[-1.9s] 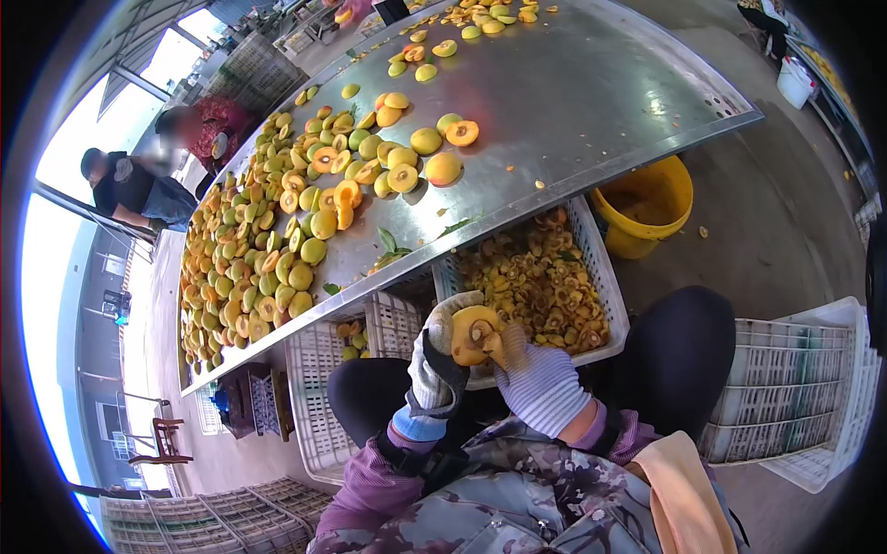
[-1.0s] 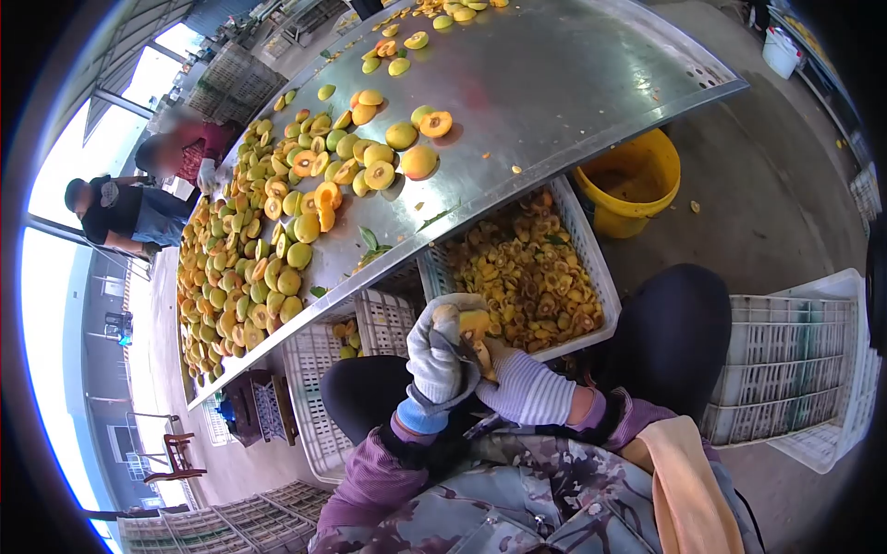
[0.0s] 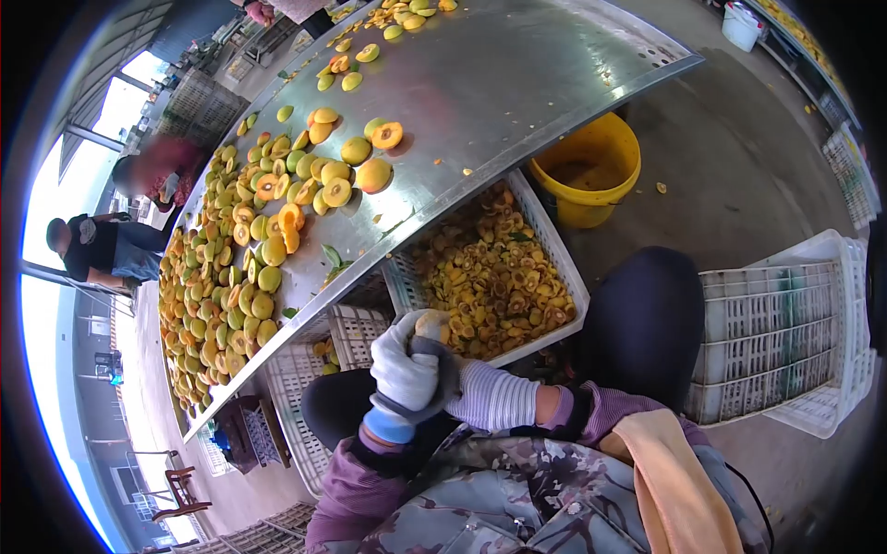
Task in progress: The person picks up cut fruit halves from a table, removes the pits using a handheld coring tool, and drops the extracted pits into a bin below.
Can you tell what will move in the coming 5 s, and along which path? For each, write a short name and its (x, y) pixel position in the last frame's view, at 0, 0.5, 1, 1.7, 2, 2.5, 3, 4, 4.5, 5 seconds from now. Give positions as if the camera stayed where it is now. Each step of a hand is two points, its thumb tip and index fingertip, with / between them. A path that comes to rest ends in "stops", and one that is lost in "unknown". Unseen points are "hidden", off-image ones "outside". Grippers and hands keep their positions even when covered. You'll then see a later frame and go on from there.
wooden-handled coring tool: (452, 385) (447, 393) (472, 335) (472, 312) (458, 325) (427, 375) (437, 358) (497, 305) (464, 293) (459, 307)
yellow peach half: (441, 334) (434, 355) hidden hidden hidden hidden hidden hidden hidden hidden
orange-fleshed peach half: (291, 238) (291, 238) (291, 238) (286, 226) (311, 264) (405, 332) (402, 349) (423, 271) (431, 275) (436, 279)
left hand: (434, 323)/(440, 321) (416, 358)/(456, 349) (258, 402)/(262, 400) (288, 243)/(278, 227) (303, 279)/(304, 251) (361, 325)/(406, 297) (347, 334)/(418, 318) (377, 269)/(423, 248) (392, 269)/(430, 260) (387, 270)/(438, 262)
right hand: (432, 392)/(423, 377) (431, 422)/(450, 427) (453, 345)/(465, 356) (459, 335)/(470, 331) (446, 348)/(455, 334) (431, 394)/(433, 357) (442, 379)/(450, 343) (501, 311)/(505, 298) (465, 314)/(481, 289) (458, 328)/(468, 306)

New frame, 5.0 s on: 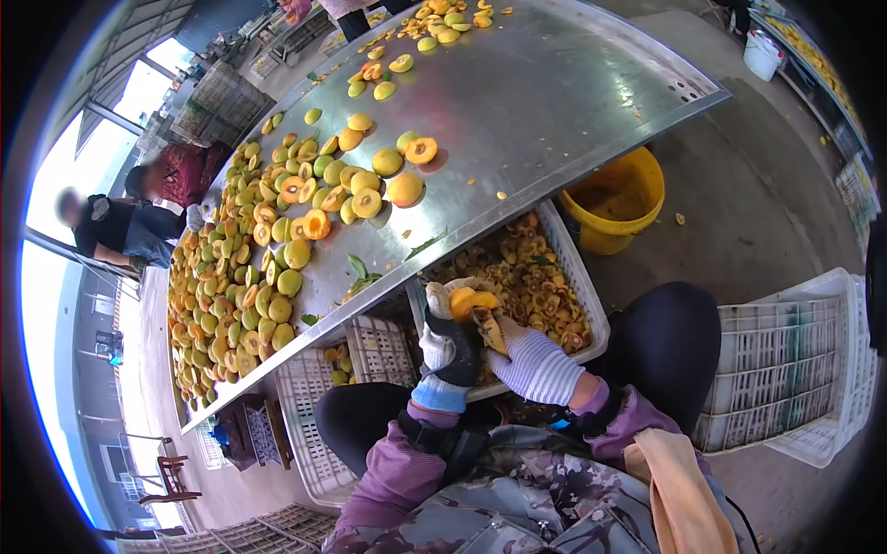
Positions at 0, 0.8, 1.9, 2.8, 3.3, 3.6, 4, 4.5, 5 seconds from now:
wooden-handled coring tool: (489, 330) (506, 344) (485, 328) (467, 353) (471, 353) (466, 368) (477, 349) (487, 342) (473, 356)
orange-fleshed peach half: (471, 302) (284, 390) hidden hidden hidden hidden hidden hidden hidden
large yellow peach half: (297, 253) (297, 253) (304, 264) (426, 339) (442, 345) (442, 353) (449, 337) (442, 332) (446, 347)
left hand: (423, 289)/(472, 284) (264, 394)/(274, 379) (286, 255)/(312, 255) (401, 326)/(427, 305) (410, 328)/(447, 311) (413, 343)/(445, 319) (413, 322)/(454, 304) (413, 329)/(437, 309) (417, 331)/(432, 304)
right hand: (487, 350)/(497, 329) (503, 361)/(518, 345) (475, 346)/(484, 324) (474, 369)/(479, 345) (479, 377)/(486, 345) (461, 390)/(465, 358) (477, 372)/(479, 337) (487, 360)/(496, 332) (478, 375)/(484, 349)

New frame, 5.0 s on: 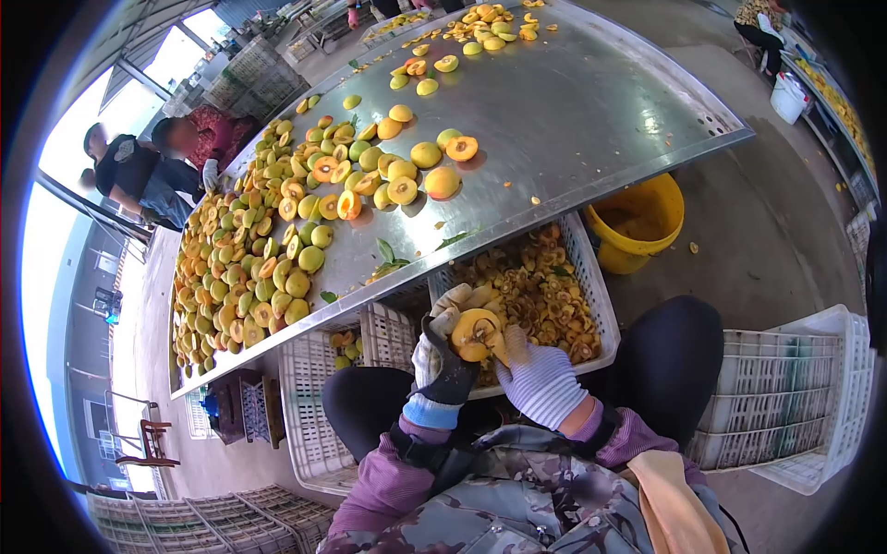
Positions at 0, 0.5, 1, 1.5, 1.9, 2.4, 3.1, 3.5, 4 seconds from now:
wooden-handled coring tool: (498, 346) (498, 348) (491, 357) (494, 354) (487, 368) (490, 378) (499, 372) (492, 380) (500, 376)
large yellow peach half: (475, 334) (477, 335) (477, 340) (481, 340) (482, 345) (482, 349) (489, 330) (494, 343) (472, 325)
left hand: (449, 314)/(464, 291) (449, 314)/(462, 288) (451, 306)/(465, 293) (452, 302)/(492, 314) (451, 316)/(483, 320) (467, 322)/(491, 332) (494, 323)/(497, 322) (480, 318)/(503, 324) (451, 317)/(463, 301)
right hand: (500, 365)/(510, 341) (501, 369)/(510, 345) (492, 382)/(502, 350) (503, 372)/(509, 351) (484, 386)/(495, 345) (478, 403)/(475, 388) (481, 404)/(482, 392) (475, 400)/(476, 396) (485, 398)/(501, 411)

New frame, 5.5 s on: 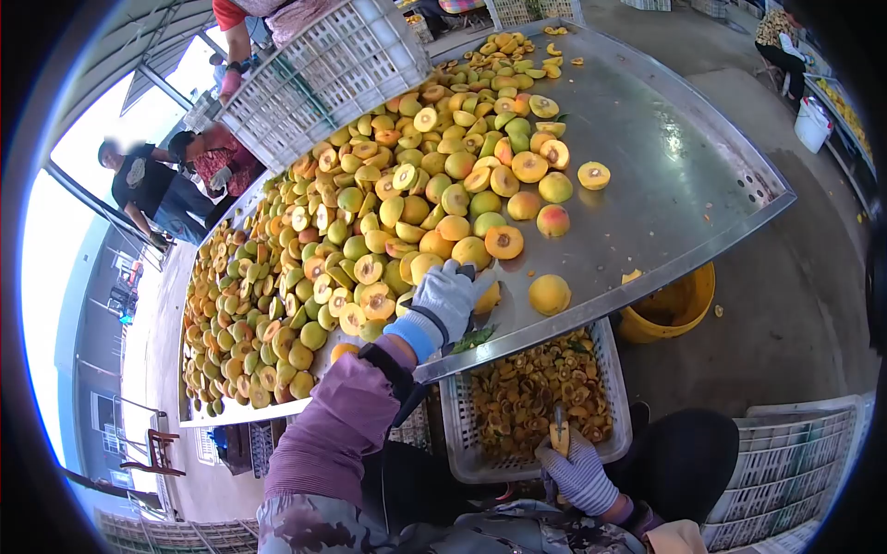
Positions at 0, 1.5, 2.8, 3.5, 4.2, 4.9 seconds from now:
wooden-handled coring tool: (560, 435) (493, 478) (487, 519) (532, 477) (544, 438) (490, 484)
golden peach half: (485, 295) (483, 476) (487, 491) hidden hidden hidden
yellow-green peach half: hidden (429, 332) (429, 332) (429, 332) (435, 318) (460, 469)
left hand: (466, 312)/(484, 274) (465, 472)/(491, 446) (459, 478)/(502, 462) (279, 467)/(266, 462) (438, 327)/(421, 304) (417, 462)/(469, 434)
right hand: (541, 453)/(548, 452) (493, 490)/(502, 463) (473, 538)/(483, 541) (511, 468)/(514, 471) (527, 452)/(540, 442) (492, 498)/(506, 478)

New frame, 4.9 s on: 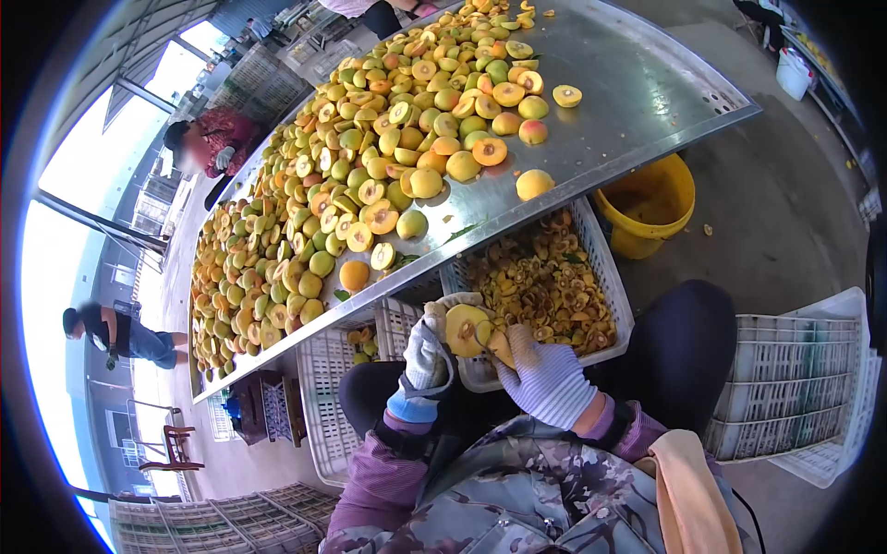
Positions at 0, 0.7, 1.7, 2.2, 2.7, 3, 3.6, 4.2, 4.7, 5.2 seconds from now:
wooden-handled coring tool: (499, 348) (490, 369) (498, 378) (498, 381) (497, 384) (532, 358) (542, 322) (501, 332) (491, 358) (500, 386)
yellow-green peach half: (467, 330) (479, 350) (480, 336) (497, 329) (495, 349) (329, 341) hidden hidden hidden hidden
green-skinned peach half: (412, 224) (412, 224) (412, 224) (412, 224) (412, 224) (412, 224) (413, 214) (465, 302) (465, 337) (489, 352)
left hand: (424, 312)/(474, 300) (466, 334)/(483, 330) (486, 325)/(481, 317) (498, 320)/(507, 319) (482, 340)/(512, 338) (310, 341)/(314, 328) (404, 236)/(411, 199) (450, 321)/(471, 279) (426, 318)/(475, 312) (484, 331)/(508, 345)
right hand: (502, 364)/(514, 339) (487, 389)/(497, 364) (479, 391)/(484, 364) (485, 390)/(479, 380) (483, 408)/(494, 414) (505, 352)/(504, 361) (526, 330)/(531, 341) (493, 348)/(511, 329) (484, 376)/(496, 350) (479, 410)/(491, 415)

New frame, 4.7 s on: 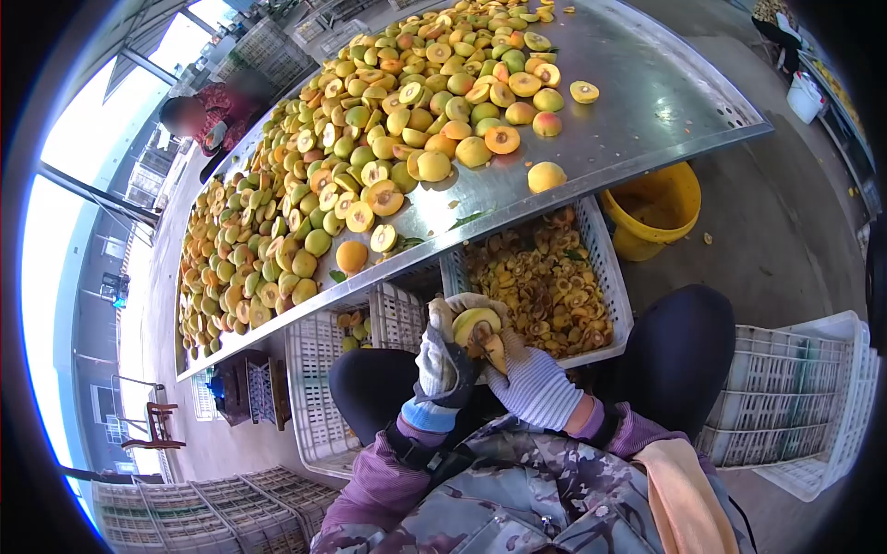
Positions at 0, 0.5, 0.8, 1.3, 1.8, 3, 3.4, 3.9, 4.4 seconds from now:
wooden-handled coring tool: (495, 350) (507, 380) (498, 372) (529, 331) (522, 320) (516, 333) (527, 315) (510, 329) (502, 347)
green-skinned peach half: (475, 328) (503, 346) (475, 314) hidden hidden hidden hidden hidden hidden
small pale peach half: (384, 238) (384, 238) (384, 238) (384, 238) (384, 238) (384, 238) (381, 224) (482, 306) (484, 329)
left hand: (434, 305)/(484, 302) (499, 323)/(518, 338) (429, 277)/(497, 284) (300, 367)/(290, 358) (353, 253)/(341, 233) (328, 277)/(320, 258) (385, 226)/(370, 213) (466, 297)/(482, 284) (450, 291)/(490, 300)
right hand: (486, 369)/(500, 343) (484, 404)/(495, 411) (488, 397)/(494, 404) (512, 336)/(514, 343) (511, 338)/(519, 327) (508, 344)/(522, 325) (516, 328)/(529, 310) (508, 346)/(522, 325) (506, 367)/(517, 340)

